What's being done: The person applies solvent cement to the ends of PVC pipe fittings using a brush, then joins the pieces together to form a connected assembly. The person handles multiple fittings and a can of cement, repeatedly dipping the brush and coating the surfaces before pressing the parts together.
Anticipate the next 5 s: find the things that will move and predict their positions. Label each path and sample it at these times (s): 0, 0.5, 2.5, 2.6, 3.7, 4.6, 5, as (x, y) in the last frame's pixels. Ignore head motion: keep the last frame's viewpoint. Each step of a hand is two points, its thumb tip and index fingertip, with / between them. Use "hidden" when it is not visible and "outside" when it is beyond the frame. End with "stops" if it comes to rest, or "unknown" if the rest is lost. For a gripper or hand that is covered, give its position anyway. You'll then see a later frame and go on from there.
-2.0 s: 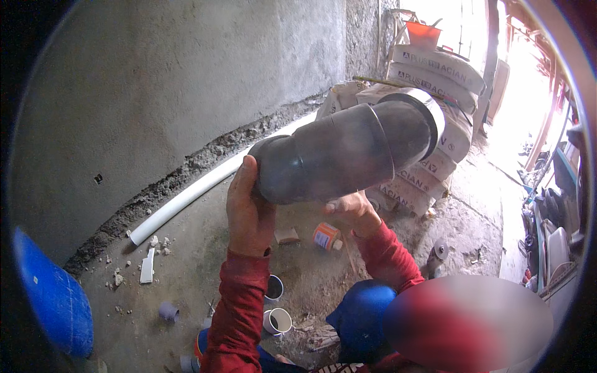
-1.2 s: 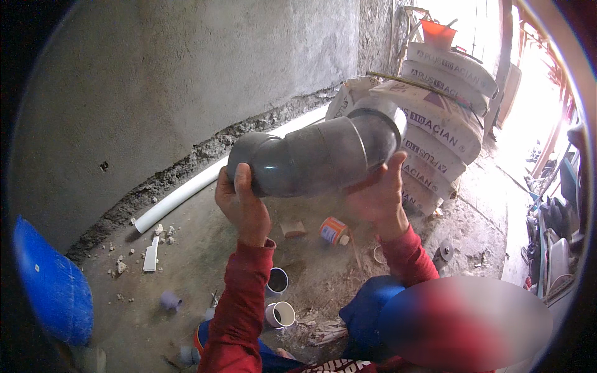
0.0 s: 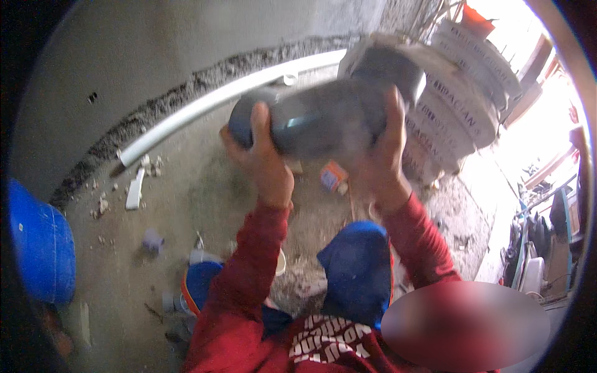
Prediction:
large gray PVC pipe assembly: (326, 117) (292, 119) (260, 148) (264, 143) (285, 136) (382, 162) (381, 164)
left hand: (256, 110)/(247, 110) (255, 146)/(248, 149) (185, 164)/(182, 164) (185, 165)/(182, 165) (223, 173)/(218, 176) (236, 199)/(236, 190) (243, 202)/(245, 190)
right hand: (379, 96)/(383, 78) (288, 94)/(296, 101) (245, 148)/(261, 138) (249, 145)/(264, 133) (268, 161)/(278, 130) (372, 170)/(378, 161) (368, 171)/(378, 159)

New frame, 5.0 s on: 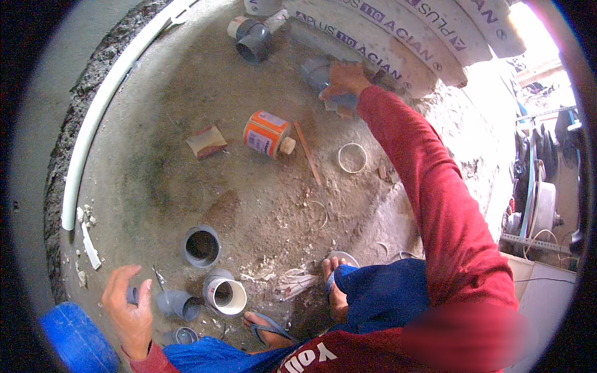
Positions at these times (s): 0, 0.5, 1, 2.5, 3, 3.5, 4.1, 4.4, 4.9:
left hand: (143, 287)/(134, 272) (147, 292)/(137, 274) (157, 230)/(187, 215) (322, 208)/(300, 186) (297, 225)/(301, 207) (296, 227)/(312, 212) (275, 224)/(304, 212) (332, 235)/(307, 204) (320, 235)/(296, 205)
right hand: (324, 98)/(335, 74) (321, 94)/(335, 67) (344, 14)/outside (308, 233)/(290, 212) (306, 240)/(290, 221) (312, 215)/(298, 197) (301, 243)/(290, 217) (324, 196)/(291, 204) (313, 217)/(289, 225)

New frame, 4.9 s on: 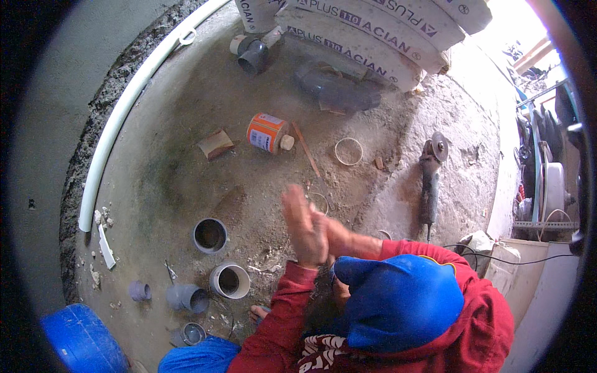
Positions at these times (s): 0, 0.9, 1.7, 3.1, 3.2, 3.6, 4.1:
gray PVC elbow fitting: (210, 235) (210, 235) (210, 235) (210, 235) (210, 235) (188, 232) (106, 238)
left hand: (314, 214)/(293, 190) (358, 226)/(321, 193) (346, 218)/(307, 187) (146, 287)/(143, 295) (146, 285)/(143, 294) (137, 273)/(131, 267) (112, 252)/(112, 246)
right hand: (311, 203)/(291, 214) (318, 196)/(300, 192) (322, 181)/(295, 192) (202, 216)/(201, 192) (204, 235)/(196, 210) (186, 226)/(183, 209) (102, 199)/(116, 204)

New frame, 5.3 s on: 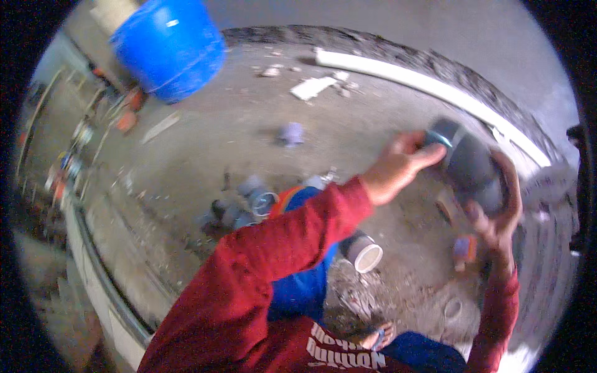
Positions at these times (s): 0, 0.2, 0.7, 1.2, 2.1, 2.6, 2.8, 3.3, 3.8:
gray PVC elbow fitting: (466, 163) (510, 139) (451, 172) (440, 172) (422, 186) (443, 181) (435, 179) (430, 183) (425, 184)
left hand: (438, 152)/(442, 154) (401, 172)/(398, 169) (426, 194)/(437, 138) (414, 183)/(437, 134) (397, 191)/(427, 152) (415, 184)/(449, 151) (413, 189)/(437, 150) (409, 205)/(423, 162) (403, 206)/(417, 164)
right hand: (470, 205)/(496, 155) (526, 160)/(523, 147) (481, 162)/(471, 154) (437, 225)/(433, 192) (412, 230)/(415, 210) (435, 226)/(434, 199) (456, 218)/(456, 192) (445, 226)/(440, 200) (441, 240)/(443, 212)

